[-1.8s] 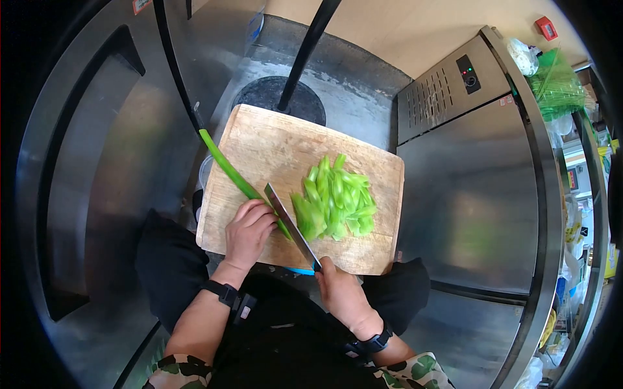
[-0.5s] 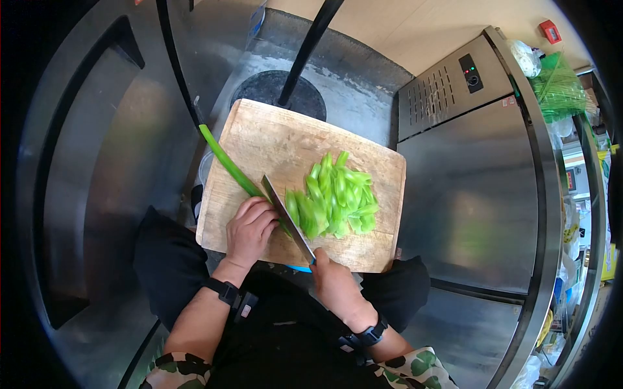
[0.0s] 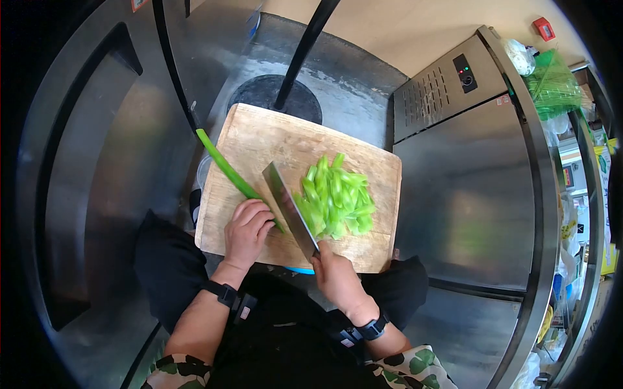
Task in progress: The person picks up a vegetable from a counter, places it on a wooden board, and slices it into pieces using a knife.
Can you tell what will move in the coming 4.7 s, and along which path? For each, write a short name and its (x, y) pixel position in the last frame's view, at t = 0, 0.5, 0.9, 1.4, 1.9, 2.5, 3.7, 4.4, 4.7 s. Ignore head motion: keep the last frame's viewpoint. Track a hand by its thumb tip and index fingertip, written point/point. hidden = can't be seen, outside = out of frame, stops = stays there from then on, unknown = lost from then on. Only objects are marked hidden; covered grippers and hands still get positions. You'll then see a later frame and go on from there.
steel cleaver: (289, 208) (284, 217) (281, 204) (281, 213) (273, 199) (278, 210) (272, 203) (285, 195) (314, 188)
left hand: (271, 223)/(270, 217) (270, 222)/(269, 216) (267, 220)/(267, 213) (265, 219)/(264, 211) (264, 217)/(263, 210) (262, 215)/(260, 207) (258, 211)/(255, 202) (251, 210)/(257, 197) (256, 212)/(266, 202)
right hand: (312, 259)/(318, 251) (309, 267)/(316, 259) (303, 251)/(308, 239) (309, 263)/(316, 256) (296, 246)/(302, 236) (305, 258)/(311, 248) (298, 251)/(305, 242) (305, 240)/(310, 223) (325, 240)/(332, 222)

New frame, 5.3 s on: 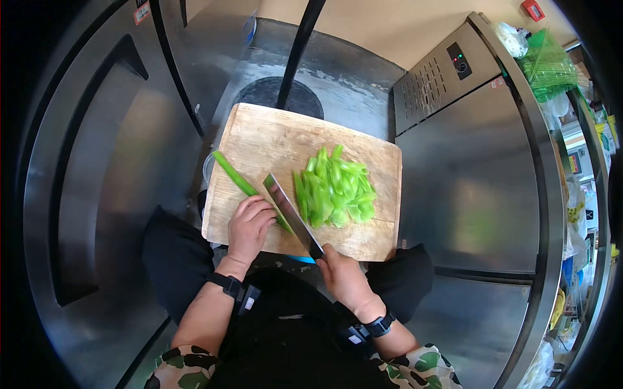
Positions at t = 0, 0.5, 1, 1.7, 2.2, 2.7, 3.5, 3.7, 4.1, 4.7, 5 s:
steel cleaver: (292, 215) (287, 216) (290, 198) (277, 204) (280, 208) (274, 203) (276, 205) (274, 203) (272, 195) (271, 203) (270, 203)
long green vegetable stalk: (250, 192) (250, 192) (247, 190) (247, 188) (246, 188) (244, 185) (241, 185) (241, 184) (237, 181) stops
left hand: (272, 221)/(273, 214) (271, 219)/(271, 215) (271, 220)/(271, 214) (271, 218)/(271, 212) (265, 215)/(265, 209) (265, 214)/(265, 208) (261, 211)/(260, 204) (261, 211)/(260, 204) (257, 207)/(256, 200) (256, 205)/(251, 198) (255, 205)/(251, 199)
right hand: (318, 262)/(324, 255) (315, 263)/(321, 256) (309, 247)/(315, 237) (301, 247)/(307, 238) (306, 253)/(313, 246) (298, 247)/(304, 237) (304, 250)/(309, 242) (300, 247)/(306, 239) (296, 237)/(303, 229) (300, 246)/(305, 237) (298, 246)/(303, 238)

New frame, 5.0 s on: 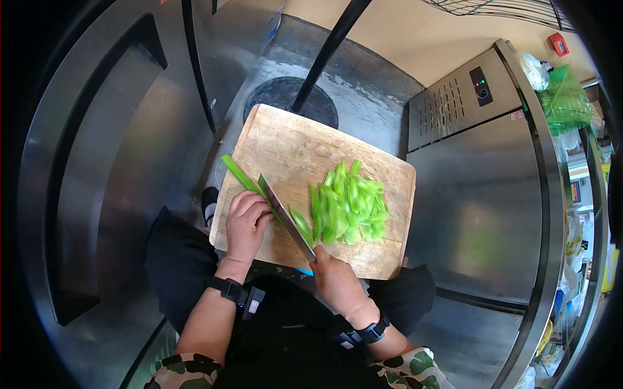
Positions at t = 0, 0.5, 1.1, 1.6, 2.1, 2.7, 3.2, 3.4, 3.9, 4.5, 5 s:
steel cleaver: (286, 217) (302, 201) (302, 218) (292, 222) (291, 219) (289, 209) (283, 211) (279, 201) (282, 208) (278, 199) (278, 205)
long green vegetable stalk: (250, 188) (250, 186) (262, 202) (260, 201) (258, 199) (257, 198) (255, 196) stops
left hand: (269, 217)/(266, 210) (265, 214)/(267, 198) (275, 223)/(277, 218) (275, 222)/(274, 217) (275, 221)/(274, 216) (271, 218)/(270, 212) (272, 218)/(269, 212) (270, 218)/(270, 212) (266, 215)/(264, 208) (265, 214)/(265, 207) (263, 212)/(261, 204)
right hand: (311, 264)/(317, 256) (322, 243)/(326, 232) (325, 267)/(330, 260) (320, 268)/(325, 262) (319, 265)/(323, 258) (316, 256)/(321, 252) (311, 255)/(316, 250) (304, 246)/(309, 242) (311, 254)/(316, 249) (301, 243)/(307, 239) (308, 253)/(313, 246)

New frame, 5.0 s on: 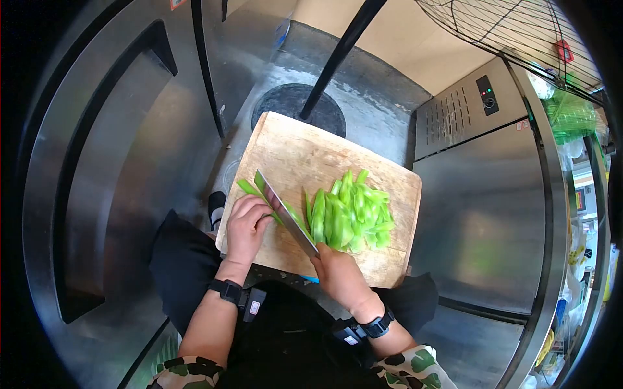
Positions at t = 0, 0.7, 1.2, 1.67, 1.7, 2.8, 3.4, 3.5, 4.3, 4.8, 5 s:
steel cleaver: (285, 213) (294, 205) (300, 213) (296, 221) (296, 221) (288, 214) (287, 206) (286, 210) (287, 202) (283, 209) (281, 207)
long green vegetable stalk: (259, 200) (272, 208) (276, 212) (273, 211) (273, 211) (270, 208) stops
left hand: (270, 219)/(268, 212) (281, 228)/(279, 221) (277, 222)/(276, 215) (278, 222)/(276, 217) (277, 222)/(276, 217) (276, 221)/(274, 216) (271, 217)/(268, 212) (271, 217)/(268, 212) (269, 215)/(266, 210) stops
right hand: (313, 261)/(319, 254) (313, 250)/(317, 245) (323, 257)/(328, 255) (325, 266)/(330, 260) (325, 266)/(330, 260) (314, 259)/(321, 255) (313, 253)/(319, 250) (314, 255)/(320, 253) (309, 248)/(314, 245) (311, 255)/(315, 249) (308, 251)/(313, 246)

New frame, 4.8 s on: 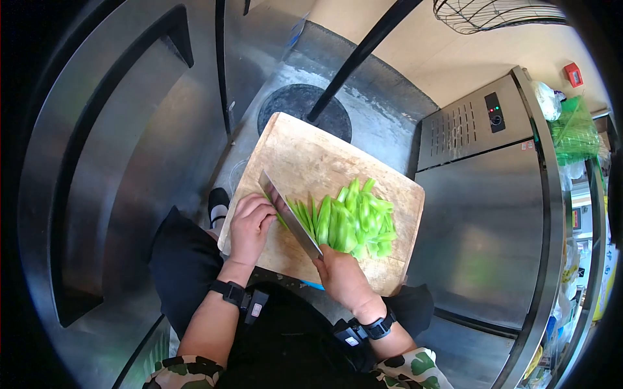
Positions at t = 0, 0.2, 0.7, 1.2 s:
steel cleaver: (290, 214) (288, 211) (283, 200) (289, 212)
right hand: (316, 262)/(320, 256) (313, 257)/(318, 253) (304, 245)/(310, 240) (314, 257)/(319, 253)

